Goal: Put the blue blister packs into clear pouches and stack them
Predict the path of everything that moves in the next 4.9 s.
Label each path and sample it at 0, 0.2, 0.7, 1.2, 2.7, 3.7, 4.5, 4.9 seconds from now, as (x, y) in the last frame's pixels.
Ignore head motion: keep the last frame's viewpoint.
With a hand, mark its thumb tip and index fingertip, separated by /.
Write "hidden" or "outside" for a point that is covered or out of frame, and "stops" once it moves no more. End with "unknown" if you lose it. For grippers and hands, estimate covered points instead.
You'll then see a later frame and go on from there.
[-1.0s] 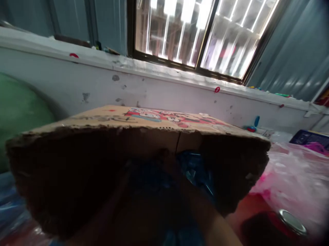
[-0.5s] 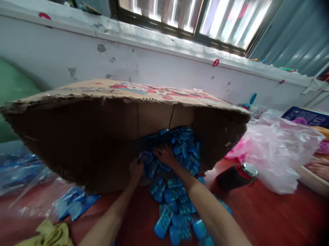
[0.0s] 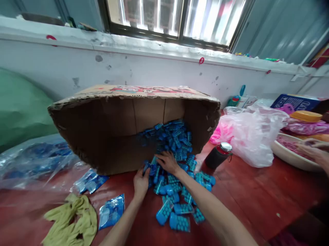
blue printed pouch: (147, 167) (145, 174) (118, 239) outside outside outside outside outside
left hand: (149, 168)/(149, 166) (147, 175)/(147, 178) (120, 237)/(120, 238) outside outside outside outside/(69, 239) outside
right hand: (157, 160)/(154, 156) (159, 168)/(156, 163) (123, 237)/(124, 240) outside outside outside outside/(112, 243) outside

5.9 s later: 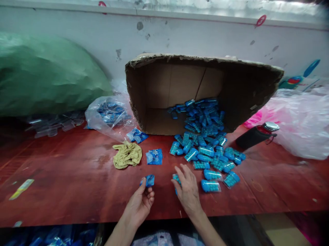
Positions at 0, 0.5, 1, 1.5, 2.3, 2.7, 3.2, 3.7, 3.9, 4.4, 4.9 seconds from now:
blue printed pouch: (148, 181) (149, 180) (147, 180) (147, 180) (155, 182) (153, 182) (156, 183) (156, 183) (156, 183) (70, 174) (70, 174)
blue blister pack: (176, 181) (166, 183) (162, 184) (160, 186) (159, 187) (156, 187) (159, 188) (159, 185) (158, 186) (71, 175) (71, 175)
left hand: (147, 180)/(148, 184) (149, 178)/(148, 182) (147, 177)/(148, 181) (149, 178)/(148, 180) (156, 182)/(159, 185) (154, 182)/(159, 181) (156, 183)/(161, 183) (158, 182)/(161, 182) (157, 182)/(159, 182) (101, 188)/(109, 182) (132, 157)/(126, 150)
right hand: (175, 180)/(174, 170) (165, 184)/(164, 175) (161, 187)/(157, 178) (160, 184)/(159, 178) (161, 189)/(161, 173) (159, 194)/(160, 171) (159, 195)/(157, 172) (165, 184)/(160, 172) (165, 184)/(159, 172) (158, 173)/(155, 165) (140, 162)/(141, 151)

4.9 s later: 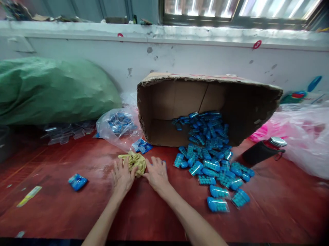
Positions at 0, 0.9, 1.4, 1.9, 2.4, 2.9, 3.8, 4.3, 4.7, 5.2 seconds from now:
blue printed pouch: (158, 169) (158, 168) (157, 184) (157, 184) (154, 189) (153, 190) stops
blue blister pack: (179, 160) (179, 160) (179, 160) (179, 160) (176, 162) (173, 182) (170, 189) (167, 194) (166, 195) (163, 197)
left hand: (137, 168)/(132, 160) (152, 182)/(148, 178) (159, 184)/(159, 184) (160, 183)/(160, 186) (154, 189)/(153, 192) (153, 189)/(153, 194) (150, 189)/(150, 192) (151, 188)/(151, 192) (151, 187)/(150, 188) (158, 188)/(158, 191)
right hand: (145, 174)/(146, 162) (163, 173)/(161, 176) (161, 184)/(159, 185) (163, 181)/(162, 191) (175, 164)/(174, 155) (176, 178)/(175, 171) (172, 190)/(177, 185) (168, 196)/(174, 192) (167, 196)/(172, 192) (166, 198)/(167, 193)

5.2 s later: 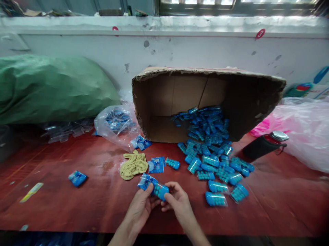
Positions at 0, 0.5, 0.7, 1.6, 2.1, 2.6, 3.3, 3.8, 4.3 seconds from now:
blue printed pouch: (149, 183) (157, 186) (160, 188) (162, 188) (162, 189) (161, 193) (157, 189) (158, 190) (159, 197)
blue blister pack: (160, 191) (162, 190) (163, 193) (165, 191) (165, 191) (164, 196) (162, 198) (162, 196) (161, 203)
left hand: (155, 183)/(155, 186) (157, 182)/(158, 185) (160, 184)/(163, 185) (162, 187)/(168, 192) (160, 187)/(163, 191) (154, 184)/(155, 183) (151, 181)/(152, 186) (158, 187)/(157, 190) (158, 195)/(163, 193)
right hand: (163, 193)/(165, 188) (164, 195)/(165, 186) (165, 201)/(168, 175) (166, 196)/(166, 180) (168, 192)/(167, 183) (163, 196)/(164, 188) (163, 199)/(162, 191) (165, 201)/(165, 186) (162, 213)/(162, 188)

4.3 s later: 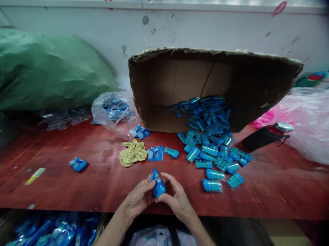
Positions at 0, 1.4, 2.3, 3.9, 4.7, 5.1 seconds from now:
blue printed pouch: (157, 183) (158, 182) (156, 183) (100, 170) stops
blue blister pack: (159, 188) (161, 184) (158, 186) (103, 170) stops
left hand: (157, 181)/(161, 179) (157, 178)/(162, 187) (157, 182)/(158, 183) (101, 173)/(89, 169) (139, 156)/(138, 148) (139, 156)/(140, 152)
right hand: (160, 197)/(160, 174) (164, 184)/(161, 178) (160, 196)/(158, 179) (156, 159)/(155, 155) (149, 163)/(146, 155) (158, 159)/(158, 160)

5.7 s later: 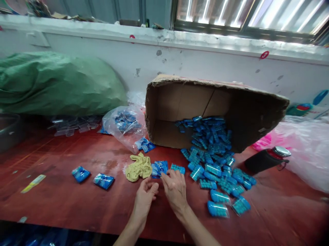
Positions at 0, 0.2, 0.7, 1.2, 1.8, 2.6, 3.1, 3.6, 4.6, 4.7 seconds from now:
blue printed pouch: (159, 169) (157, 179) (158, 188) (156, 187) (154, 189) (152, 187) (155, 188) (154, 186) (162, 194) (163, 194)
blue blister pack: (178, 169) (178, 169) (178, 169) (178, 169) (177, 167) (168, 189) (170, 192) (165, 196) (168, 201) (169, 201)
left hand: (156, 181)/(153, 178) (157, 182)/(156, 180) (157, 187)/(157, 186) (158, 183)/(156, 188) (152, 185)/(152, 191) (152, 183)/(152, 189) (154, 183)/(154, 187) (158, 186)/(157, 187) (164, 192)/(169, 187) (166, 194)/(171, 191)
right hand: (164, 177)/(161, 179) (163, 185)/(158, 184) (161, 186)/(159, 187) (161, 185)/(159, 193) (176, 172)/(176, 168) (170, 196)/(166, 183) (170, 198)/(166, 186) (166, 202)/(162, 190) (166, 213)/(168, 180) (167, 214)/(166, 182)

